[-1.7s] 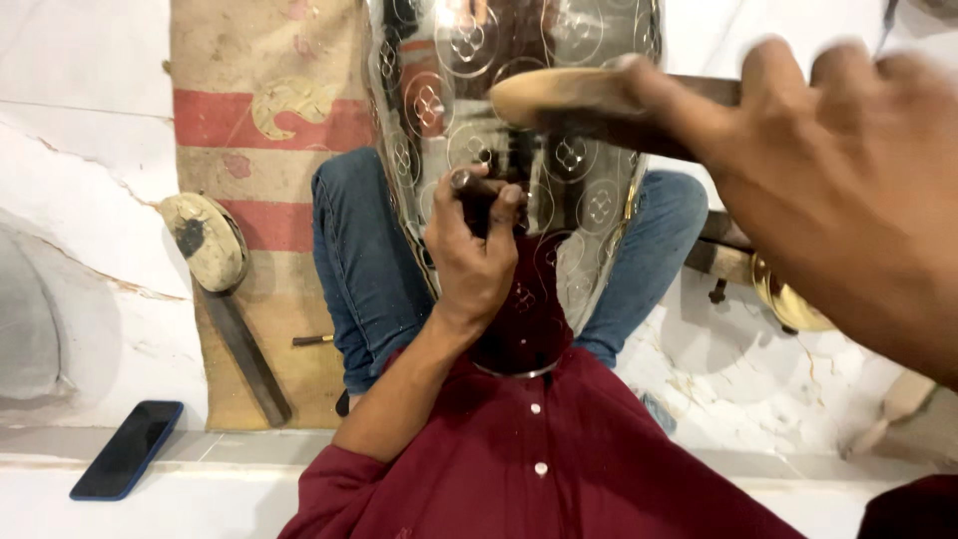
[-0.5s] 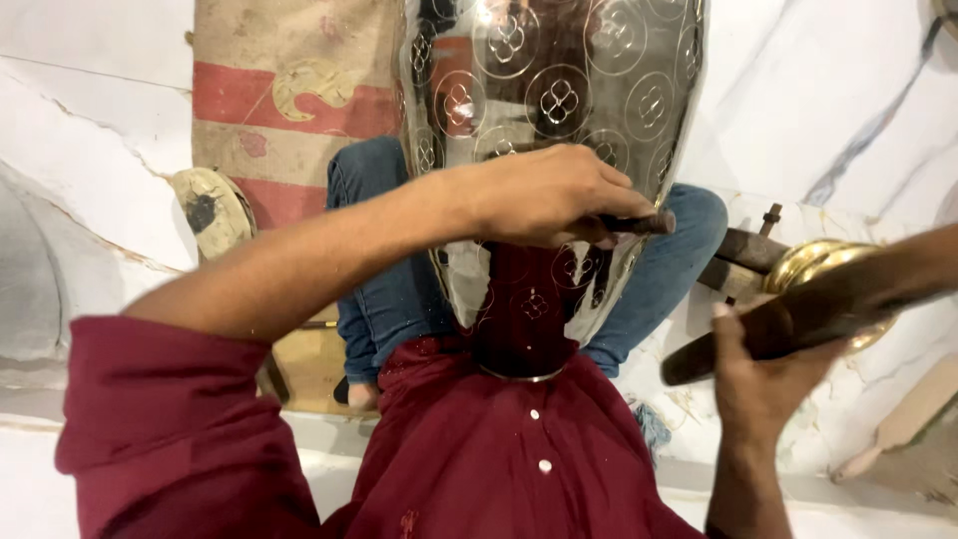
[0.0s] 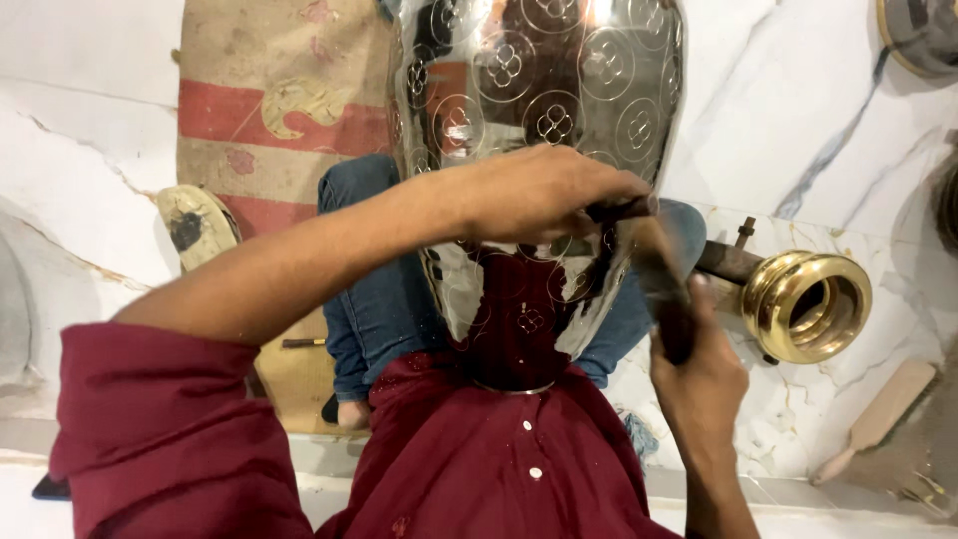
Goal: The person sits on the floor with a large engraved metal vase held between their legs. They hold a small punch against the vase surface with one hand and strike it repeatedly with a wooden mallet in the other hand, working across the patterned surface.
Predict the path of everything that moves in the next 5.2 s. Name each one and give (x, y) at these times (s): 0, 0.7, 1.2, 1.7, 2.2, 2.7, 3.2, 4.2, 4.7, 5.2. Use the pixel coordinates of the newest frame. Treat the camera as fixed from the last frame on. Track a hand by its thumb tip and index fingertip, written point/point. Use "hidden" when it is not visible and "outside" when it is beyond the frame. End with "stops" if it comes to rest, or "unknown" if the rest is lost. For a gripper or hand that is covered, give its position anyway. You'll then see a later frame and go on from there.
small metal punch: (617, 210) (604, 201) (517, 195) (479, 258) (486, 208) (519, 198) (591, 219) (323, 204) (351, 150) (364, 148)
flat wooden mallet: (660, 281) (843, 255) (612, 135) (557, 225) (482, 68) (619, 152) (710, 236) (642, 260) (671, 142) hidden
left hand: (597, 239)/(655, 194) (593, 228)/(636, 186) (546, 210)/(529, 179) (512, 233)/(479, 208) (520, 209)/(492, 192) (545, 203)/(537, 178) (582, 240)/(614, 205) (320, 160)/(310, 133) (346, 94)/(353, 77) (358, 116)/(374, 103)
right hand: (662, 336)/(715, 286) (732, 280)/(827, 228) (755, 188)/(669, 86) (669, 233)/(557, 175) (682, 188)/(645, 38) (741, 219)/(690, 118) (712, 281)/(770, 240) (600, 290)/(668, 248) (682, 55)/(648, 50) (585, 75)/(561, 78)

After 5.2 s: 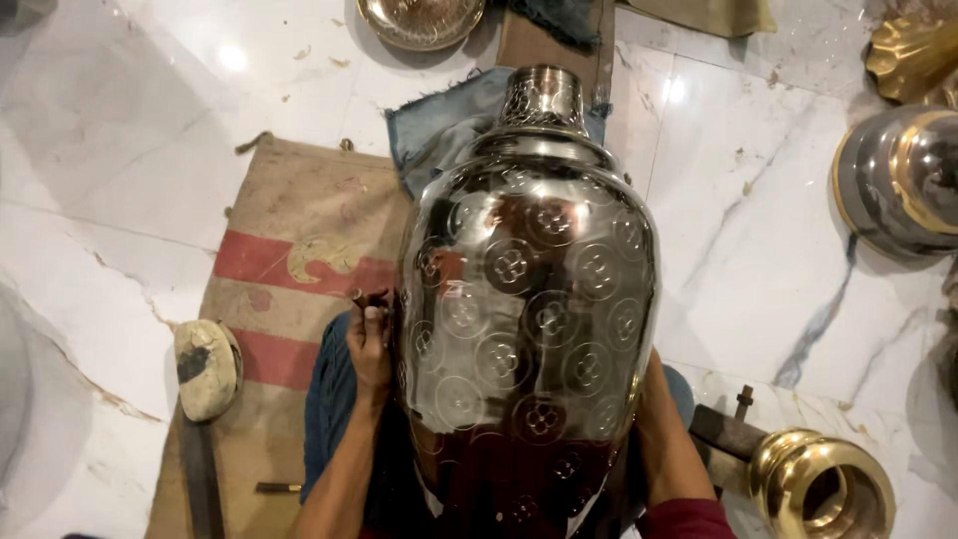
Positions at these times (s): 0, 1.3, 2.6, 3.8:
large engraved metal vase: (528, 322) (521, 360) stops
small metal punch: (370, 301) (355, 383) (577, 384) (539, 381)
flat wooden mallet: hidden hidden (645, 410) (705, 396)
left hand: (368, 276)/(386, 262) (357, 353)/(344, 329) (554, 408)/(603, 374) (544, 399)/(558, 375)
right hand: (578, 246)/(558, 244) (660, 358)/(695, 330) (662, 485)/(707, 425) (747, 501)/(737, 423)

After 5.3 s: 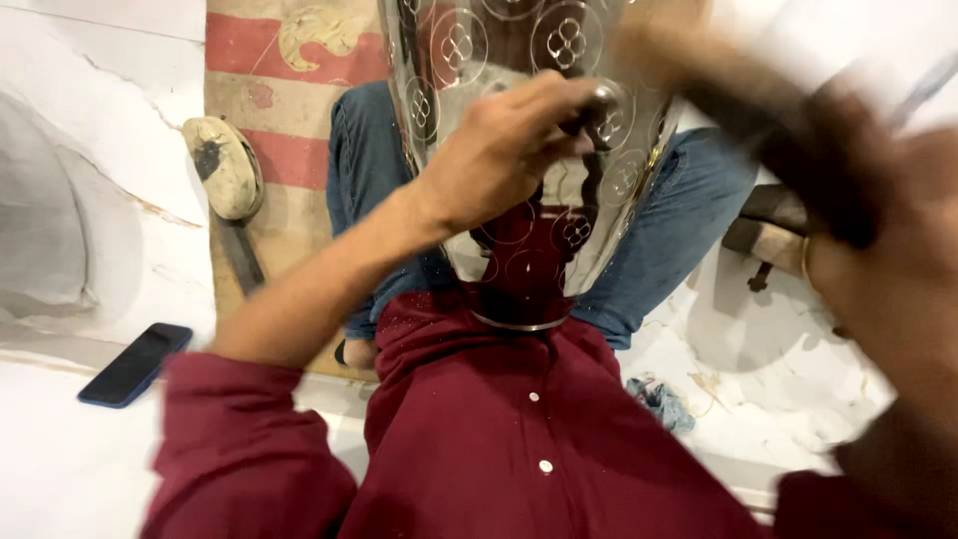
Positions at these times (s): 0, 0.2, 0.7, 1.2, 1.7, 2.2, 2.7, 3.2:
small metal punch: (587, 112) (525, 114) (497, 161) (475, 171) (490, 159) (540, 105) (620, 133) (608, 90)
flat wooden mallet: (756, 117) (665, 84) (649, 124) (384, 52) (555, 93) (793, 98) (796, 185) (769, 176)
left hand: (587, 145)/(605, 88) (557, 137)/(539, 107) (533, 148)/(511, 135) (514, 147)/(479, 118) (536, 141)/(515, 134) (567, 133)/(559, 94) (594, 163)/(638, 125) (602, 139)/(634, 74)
right hand: (782, 189)/(831, 116) (785, 188)/(757, 81) (747, 176)/(664, 43) (721, 123)/(608, 15) (675, 153)/(659, 105) (762, 196)/(766, 142) (727, 241)/(819, 184) (709, 261)/(785, 192)

